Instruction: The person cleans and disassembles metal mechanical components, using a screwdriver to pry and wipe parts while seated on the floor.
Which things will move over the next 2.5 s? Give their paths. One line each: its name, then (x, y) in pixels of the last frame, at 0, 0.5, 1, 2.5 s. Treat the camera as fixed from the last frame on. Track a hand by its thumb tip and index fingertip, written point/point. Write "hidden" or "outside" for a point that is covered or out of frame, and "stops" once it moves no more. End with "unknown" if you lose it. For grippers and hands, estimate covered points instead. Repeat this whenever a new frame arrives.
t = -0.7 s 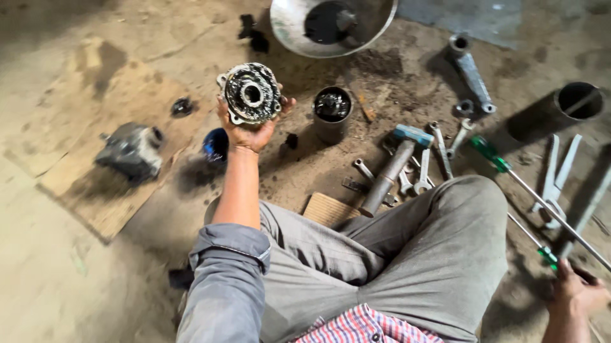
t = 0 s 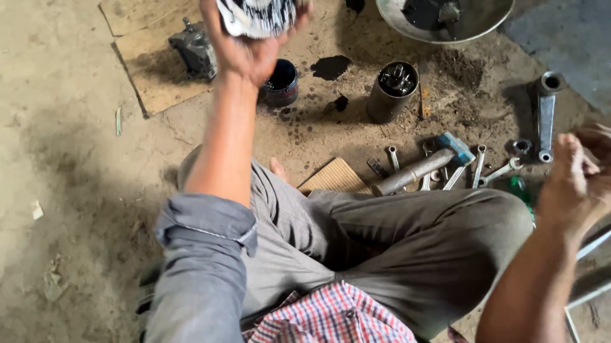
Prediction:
greasy round metal housing cover: (256, 8) outside (282, 67) (317, 71)
left hand: outside outside (247, 39)/(290, 43) (293, 37)/(330, 51)
right hand: (566, 138)/(578, 135) (435, 147)/(455, 123) (327, 60)/(317, 63) (350, 75)/(349, 67)

